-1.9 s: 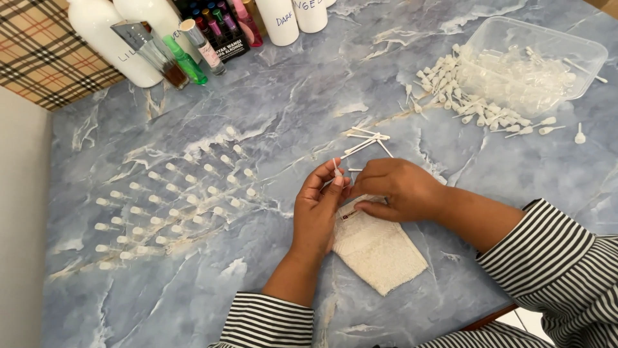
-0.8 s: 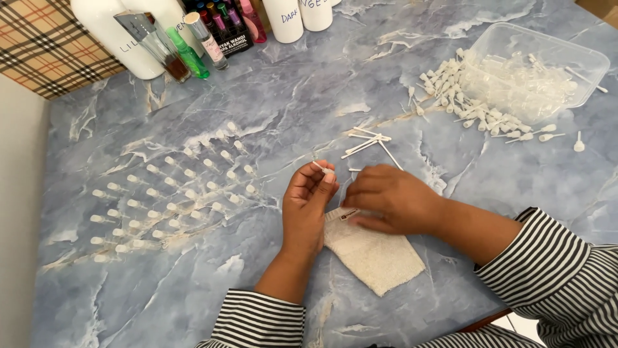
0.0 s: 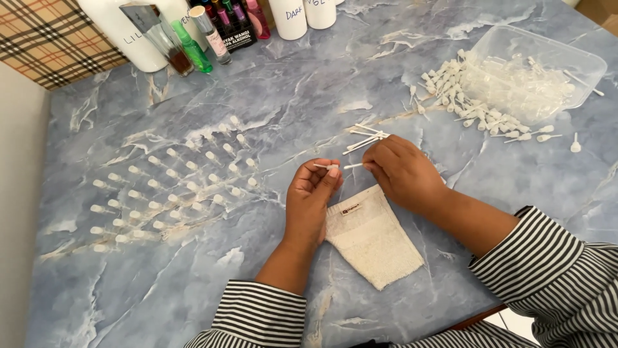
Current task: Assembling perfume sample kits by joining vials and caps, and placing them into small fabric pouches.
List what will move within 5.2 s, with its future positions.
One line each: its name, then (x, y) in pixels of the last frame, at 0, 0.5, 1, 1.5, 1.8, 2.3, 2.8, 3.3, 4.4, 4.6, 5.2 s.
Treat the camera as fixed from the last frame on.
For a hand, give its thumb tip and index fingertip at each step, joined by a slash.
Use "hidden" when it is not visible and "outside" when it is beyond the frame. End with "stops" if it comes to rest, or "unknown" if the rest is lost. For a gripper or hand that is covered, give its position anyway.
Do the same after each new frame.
white vial cap with applicator stem: (330, 167) (332, 168) (335, 169) (334, 168) (331, 166) (329, 164) (345, 170) (356, 180) (350, 185) (325, 168) (328, 161)
cream fabric cloth: (375, 240) (375, 240) (375, 240) (375, 240) (375, 240) (372, 240) (365, 161) (366, 177) (371, 189) (372, 186) (363, 226)
white cotton swab: (359, 165) (357, 168) (355, 168) (355, 168) (367, 164) (374, 166) stops
left hand: (335, 169)/(330, 162) (338, 170)/(333, 163) (342, 170)/(335, 163) (342, 171)/(334, 162) (335, 169)/(330, 161) (333, 169)/(333, 155) (343, 176)/(341, 167) (357, 180)/(356, 177) (360, 185)/(354, 177) (325, 173)/(320, 169) (319, 164)/(317, 162)
right hand: (365, 163)/(369, 165) (362, 165)/(363, 166) (361, 166)/(363, 166) (361, 166)/(363, 166) (371, 162)/(374, 160) (347, 220)/(348, 209) (381, 148)/(370, 143) (368, 162)/(366, 166) (357, 166)/(355, 181) (365, 180)/(366, 181) (346, 167)/(343, 141)

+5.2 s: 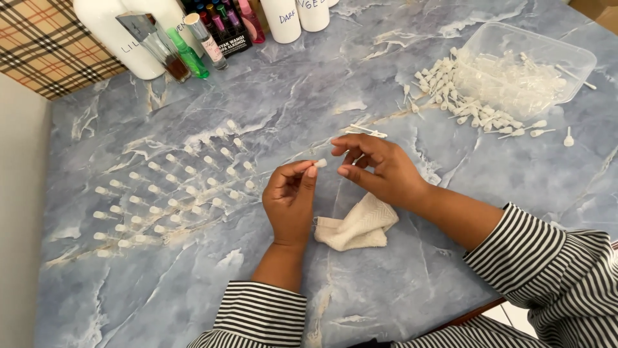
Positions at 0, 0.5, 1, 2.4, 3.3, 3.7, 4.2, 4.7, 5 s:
white vial cap with applicator stem: (321, 163) (317, 141) (311, 142) (332, 145) (331, 143) (328, 144) (325, 147) (332, 151) (340, 143)
small clear glass vial: (314, 153) (314, 153) (311, 153) (331, 158) stops
left hand: (312, 167)/(310, 164) (320, 157)/(306, 138) (314, 162)/(303, 134) (332, 167)/(329, 152) (327, 163)/(325, 152) (323, 163)/(326, 150) (327, 162)/(330, 152) (331, 165)/(324, 153) (332, 166)/(323, 153)
right hand: (339, 169)/(335, 143) (322, 144)/(320, 133) (316, 140)/(311, 134) (334, 169)/(329, 139) (335, 159)/(336, 138) (333, 164)/(333, 139) (332, 168)/(328, 143) (333, 162)/(328, 137) (340, 152)/(333, 139)

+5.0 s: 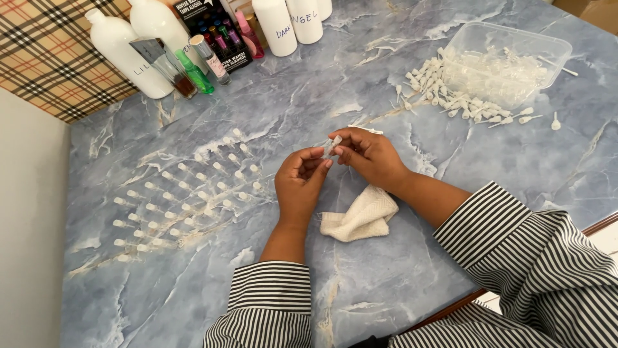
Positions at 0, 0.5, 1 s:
white vial cap with applicator stem: (337, 140) (328, 147) (311, 152)
small clear glass vial: (328, 151) (328, 157) (309, 164)
left hand: (332, 162)/(322, 151) (326, 160)/(324, 146) (306, 171)/(302, 156)
right hand: (338, 149)/(331, 137) (330, 158)/(330, 144) (317, 165)/(315, 156)

